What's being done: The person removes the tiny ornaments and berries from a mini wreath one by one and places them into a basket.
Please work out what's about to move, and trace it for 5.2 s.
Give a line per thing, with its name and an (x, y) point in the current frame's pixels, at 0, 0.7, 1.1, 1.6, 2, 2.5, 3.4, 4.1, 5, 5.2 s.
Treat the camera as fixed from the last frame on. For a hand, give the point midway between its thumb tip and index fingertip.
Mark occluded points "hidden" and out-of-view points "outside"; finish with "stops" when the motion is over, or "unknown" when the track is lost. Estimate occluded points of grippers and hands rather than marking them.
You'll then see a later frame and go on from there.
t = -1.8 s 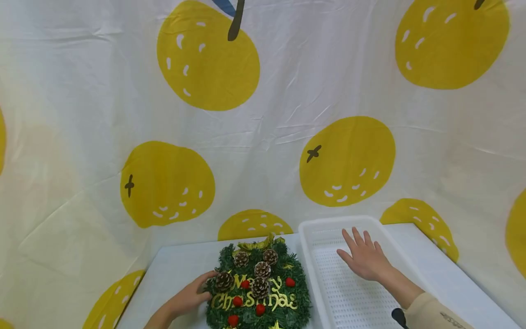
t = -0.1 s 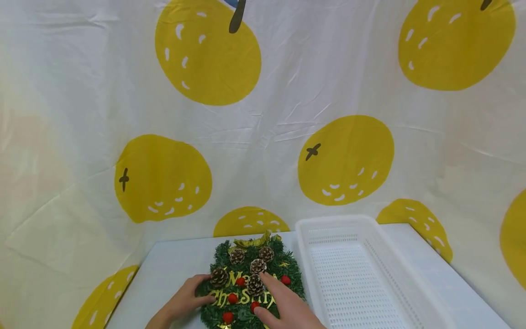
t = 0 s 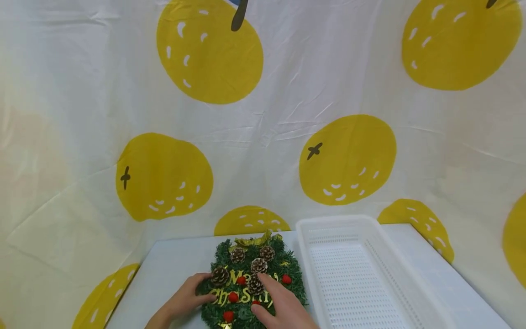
small red berry: (256, 302) (256, 302) (256, 302) (256, 302) (256, 302) (256, 302) (257, 301) (262, 284) (284, 236) (298, 225)
right hand: (252, 292) (240, 276) (255, 280) (264, 289) (258, 301) (253, 307) (253, 308) (257, 287) (280, 238) (296, 227)

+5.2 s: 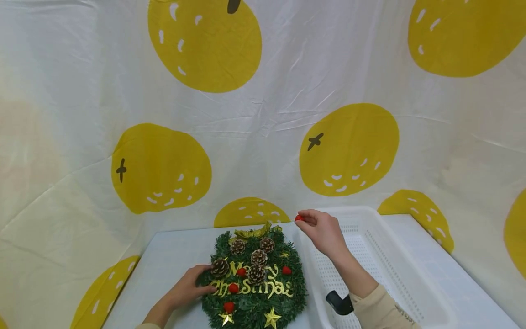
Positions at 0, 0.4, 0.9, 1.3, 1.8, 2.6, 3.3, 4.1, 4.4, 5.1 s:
small red berry: (298, 218) (314, 218) (320, 232) (320, 236) (320, 238) (319, 248) stops
right hand: (296, 220) (312, 224) (318, 237) (320, 240) (318, 242) (319, 247) (322, 237) (300, 243) (286, 249) (265, 248)

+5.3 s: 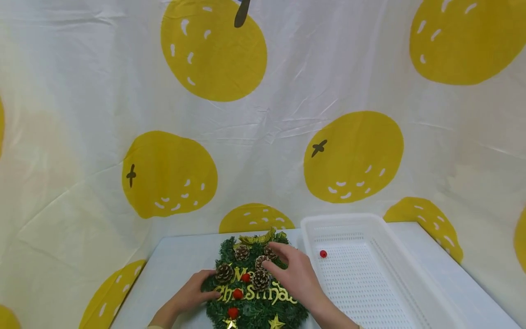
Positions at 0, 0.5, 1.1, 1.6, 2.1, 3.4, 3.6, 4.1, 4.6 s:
white-tipped pine cone: (260, 280) (260, 280) (260, 280) (260, 279) (261, 278) (258, 274) (256, 271) (263, 245) (280, 233)
right hand: (263, 255) (255, 267) (258, 275) (258, 281) (258, 283) (255, 279) (253, 274) (260, 247) (278, 235)

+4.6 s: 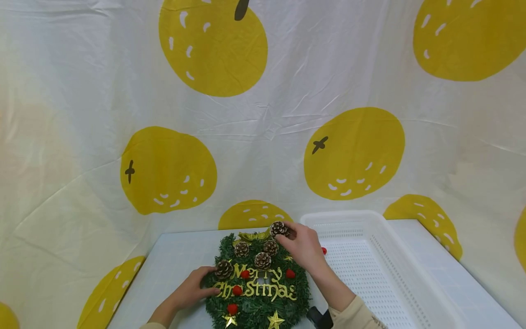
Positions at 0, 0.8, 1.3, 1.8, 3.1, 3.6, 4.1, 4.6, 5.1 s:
white-tipped pine cone: (279, 230) (307, 220) (321, 220) (332, 225) (336, 247) stops
right hand: (278, 232) (306, 220) (321, 220) (332, 225) (337, 248) (337, 248) (334, 240) (323, 235) (305, 236)

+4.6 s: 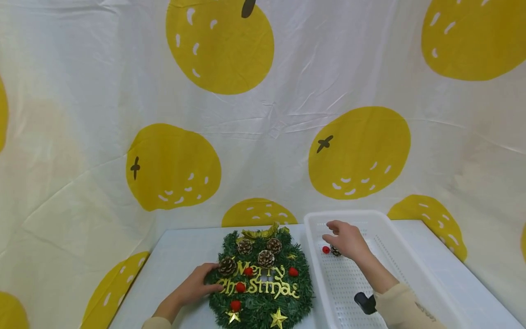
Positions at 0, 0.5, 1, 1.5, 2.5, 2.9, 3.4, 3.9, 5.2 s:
right hand: (326, 234) (308, 235) (290, 238) (282, 234) (251, 262) (239, 286) (235, 303) (237, 306) (231, 312)

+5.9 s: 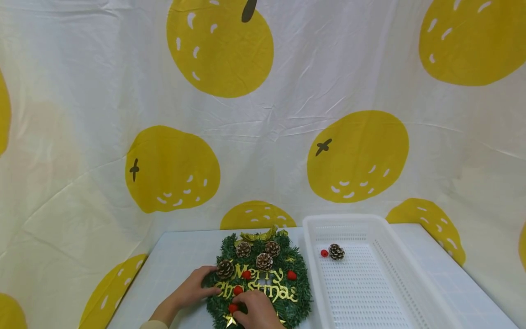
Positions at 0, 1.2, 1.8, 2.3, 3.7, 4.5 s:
small red berry: (233, 308) (249, 261) (273, 233) (303, 223) (340, 238) (329, 244)
right hand: (229, 316) (244, 266) (269, 236) (300, 226) (340, 243) (341, 240)

